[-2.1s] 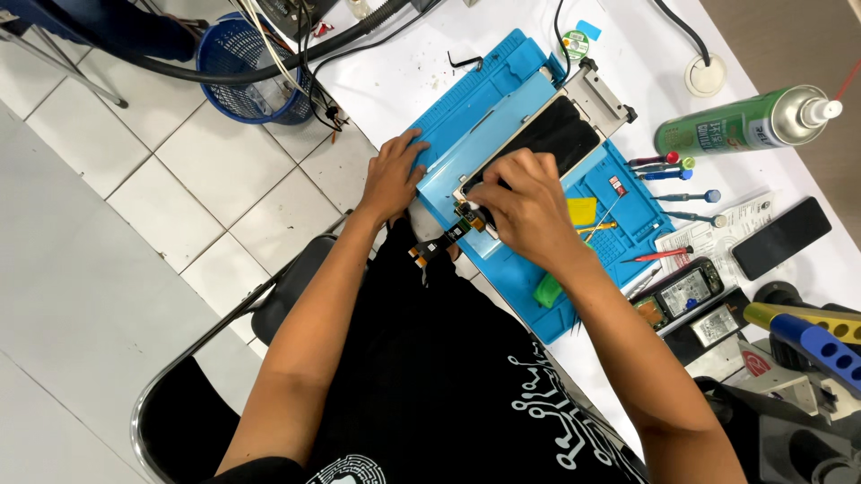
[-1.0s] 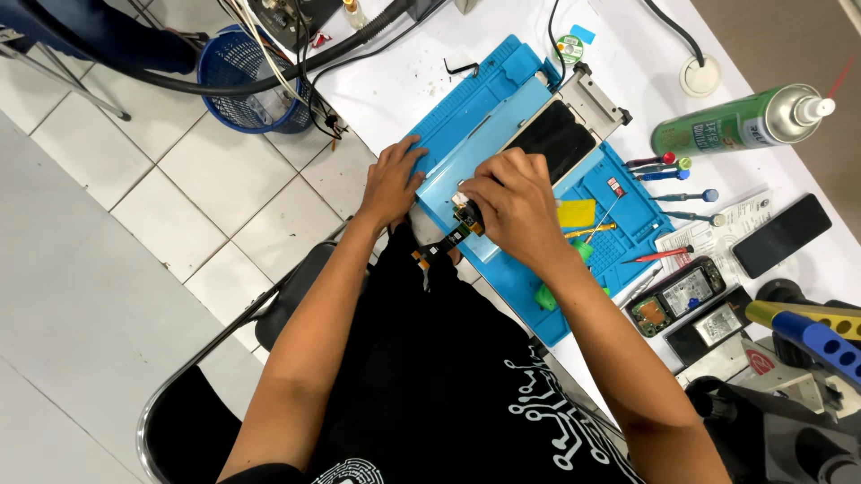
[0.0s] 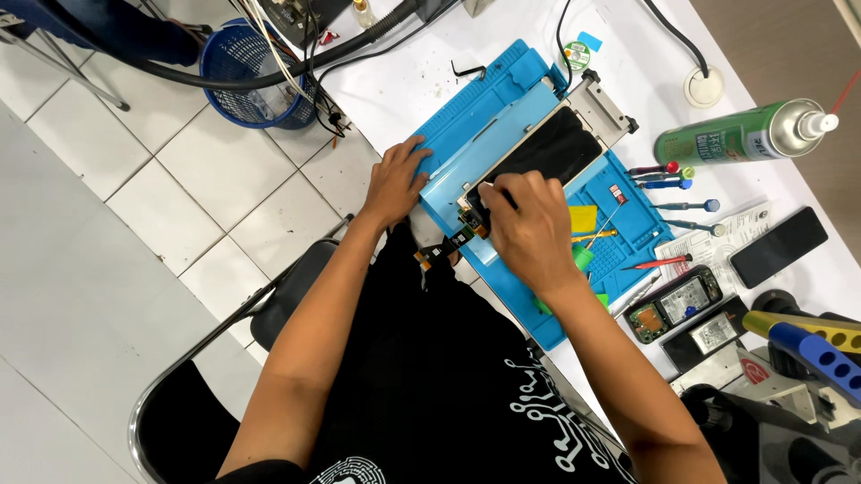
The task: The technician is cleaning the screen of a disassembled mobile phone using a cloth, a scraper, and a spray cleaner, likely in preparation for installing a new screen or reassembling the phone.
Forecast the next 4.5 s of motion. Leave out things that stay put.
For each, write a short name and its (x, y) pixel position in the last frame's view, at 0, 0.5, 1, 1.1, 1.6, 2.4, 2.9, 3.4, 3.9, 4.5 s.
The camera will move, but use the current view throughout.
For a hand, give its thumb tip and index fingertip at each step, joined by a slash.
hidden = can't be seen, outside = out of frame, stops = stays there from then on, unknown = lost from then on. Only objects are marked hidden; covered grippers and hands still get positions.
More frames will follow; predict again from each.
small white cleaning cloth: (487, 187) (503, 165) (522, 156) (541, 138) (499, 169) (462, 191) (469, 184) (511, 153) (527, 151) (571, 113)
right hand: (492, 196)/(483, 194) (506, 171)/(498, 176) (525, 167)/(514, 171) (542, 151)/(529, 153) (509, 172)/(492, 175) (483, 181)/(467, 185) (482, 187)/(470, 191) (523, 151)/(511, 157) (541, 146)/(529, 150) (577, 116)/(565, 120)

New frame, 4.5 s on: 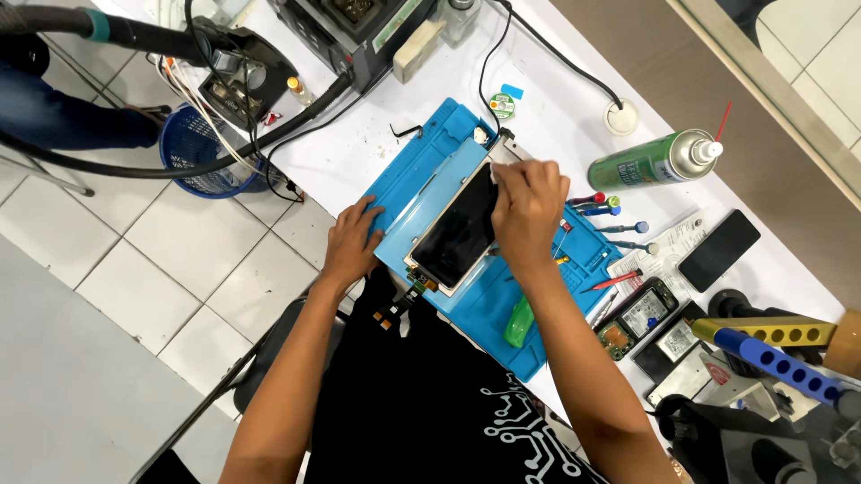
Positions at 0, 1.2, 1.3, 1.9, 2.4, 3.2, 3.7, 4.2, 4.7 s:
small white cleaning cloth: (494, 171) (511, 200) (508, 189) (504, 187) (485, 164) (472, 246) (509, 214) (481, 247) (482, 245)
right hand: (500, 173)/(490, 178) (518, 194)/(507, 196) (516, 187)/(506, 192) (512, 185)/(500, 188) (489, 167)/(480, 172) (486, 241)/(470, 248) (518, 218)/(501, 227) (498, 238)/(486, 246) (490, 240)/(481, 246)

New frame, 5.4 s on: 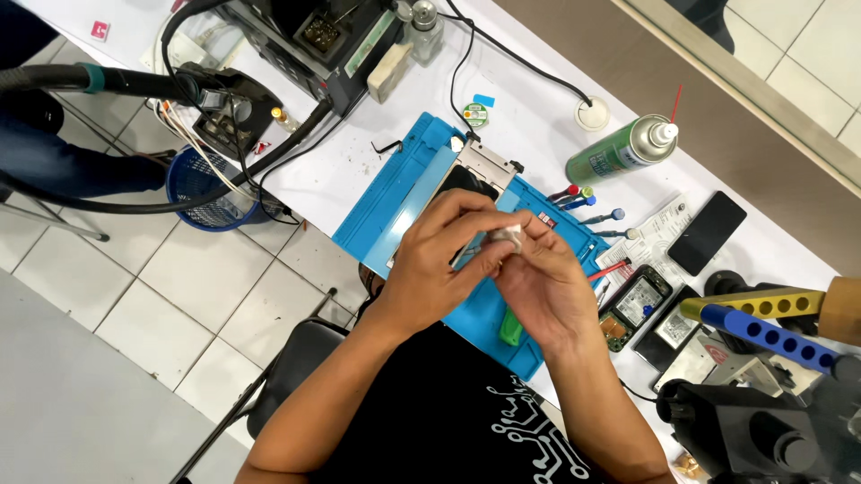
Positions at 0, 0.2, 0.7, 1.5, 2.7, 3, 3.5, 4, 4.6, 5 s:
small white cleaning cloth: (507, 235) (495, 228) (456, 207) (466, 201) (470, 208) (460, 208) (467, 217) stops
green spray can with red straw: (620, 152) (620, 152) (646, 142) (547, 315) (571, 292) (670, 228) (544, 288) (549, 293) stops
left hand: (511, 241)/(522, 214) (500, 233)/(505, 219) (466, 209)/(471, 198) (463, 204)/(481, 183) (467, 209)/(484, 188) (456, 210)/(472, 186) (460, 211)/(476, 205) (462, 213)/(480, 205) (458, 216)/(476, 205) (458, 216)/(469, 201)
right hand: (515, 233)/(501, 219) (609, 182)/(644, 170) (638, 127)/(723, 120) (519, 314)/(548, 250) (566, 292)/(618, 220) (658, 246)/(767, 184) (518, 297)/(529, 237) (521, 294)/(535, 235) (524, 298)/(538, 233) (521, 301)/(536, 240)

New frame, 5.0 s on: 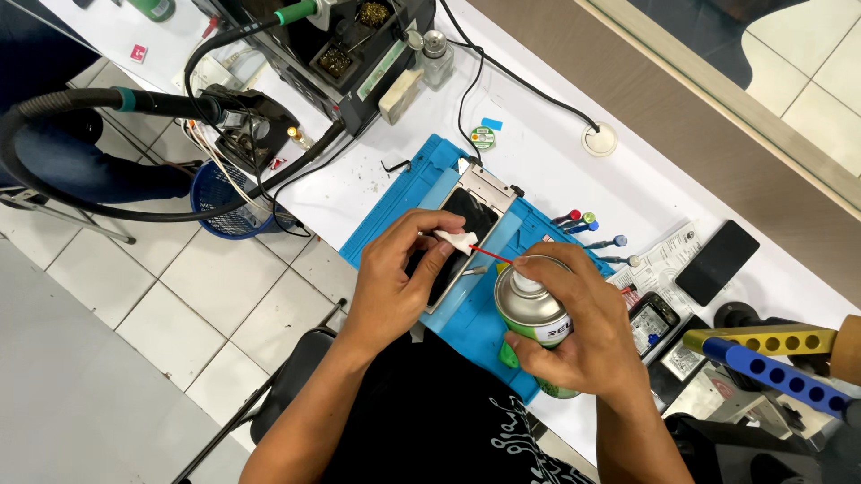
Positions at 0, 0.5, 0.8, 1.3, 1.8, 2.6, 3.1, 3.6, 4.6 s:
small white cleaning cloth: (459, 241) (456, 240) (456, 241) (434, 239) (423, 251) (439, 258) (447, 238) (431, 268) (424, 277)
green spray can with red straw: (541, 320) (538, 321) (535, 321) (730, 185) (634, 175) (633, 186) stops
left hand: (449, 241)/(460, 226) (447, 239)/(460, 226) (446, 240)/(460, 227) (425, 244)/(439, 233) (421, 258)/(429, 247) (406, 253)/(406, 237) (331, 281)/(335, 271) (347, 332)/(348, 332) (341, 370)/(344, 372)
right hand: (510, 325)/(523, 267) (507, 332)/(523, 272) (507, 333)/(521, 272) (733, 180)/outside (621, 155)/(724, 131) (506, 235)/(502, 221) (443, 238)/(452, 239) (447, 266)/(442, 258) (446, 274)/(430, 270)

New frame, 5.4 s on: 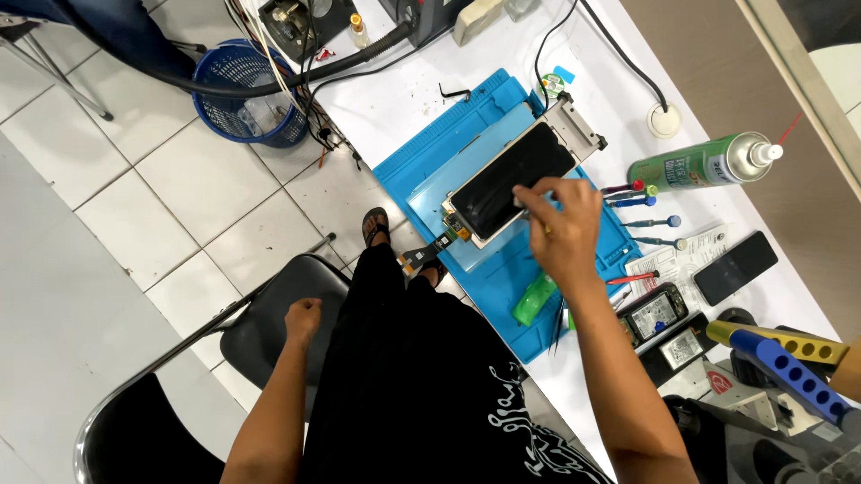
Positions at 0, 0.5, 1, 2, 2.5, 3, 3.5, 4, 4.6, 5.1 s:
small white cleaning cloth: (518, 195) (494, 225) (490, 205) (524, 200) (494, 201) (494, 222) (488, 228) (504, 211) (523, 202) (530, 192)
left hand: (317, 300)/(318, 303) (320, 293)/(320, 295) (325, 294)/(326, 295) (331, 294)/(332, 296) (331, 290)/(332, 294) (330, 289)/(330, 292) (331, 290)/(331, 293) (333, 285)/(332, 289) (334, 272)/(332, 277) (335, 257)/(330, 261)
right hand: (524, 204)/(506, 203) (513, 226)/(492, 221) (515, 212)/(497, 207) (530, 211)/(517, 213) (508, 213)/(491, 213) (502, 234)/(487, 236) (502, 227)/(490, 234) (520, 213)/(504, 218) (540, 201)/(525, 206) (548, 197)/(530, 200)

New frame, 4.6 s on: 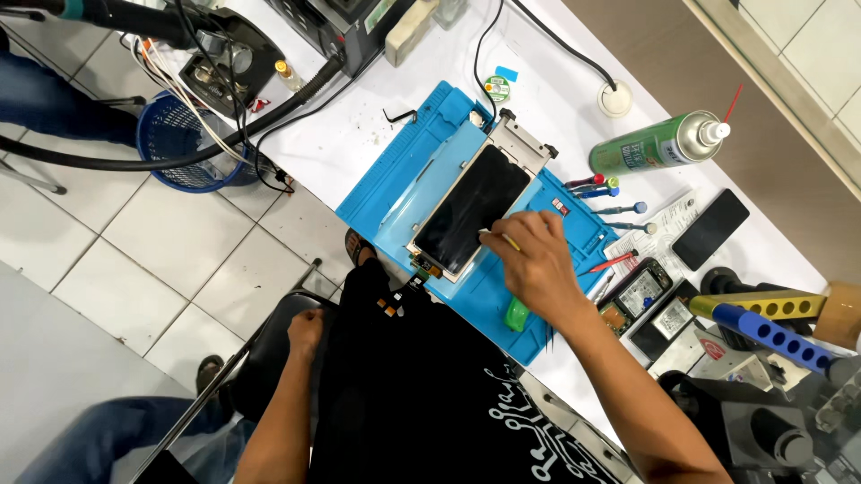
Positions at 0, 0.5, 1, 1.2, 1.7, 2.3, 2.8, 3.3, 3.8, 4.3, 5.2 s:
small white cleaning cloth: (483, 234) (489, 221) (495, 202) (471, 236) (504, 203) (467, 231) (497, 192) (525, 161) (507, 182) (524, 156) (508, 200)
left hand: (320, 308)/(320, 312) (319, 293)/(315, 297) (311, 285)/(308, 288) (312, 272)/(309, 273) (311, 262)/(311, 263) (320, 255)/(317, 256) (318, 250)/(314, 250) (315, 242)/(312, 241) (335, 218)/(330, 234) (350, 208)/(332, 231) (367, 188)/(353, 212)
right hand: (500, 230)/(487, 235) (507, 222)/(491, 227) (508, 207)/(493, 219) (491, 229)/(476, 238) (518, 208)/(502, 212) (477, 234)/(471, 224) (506, 201)/(495, 193) (533, 176)/(520, 168) (517, 189)/(508, 182) (528, 170)/(519, 163) (519, 205)/(510, 199)

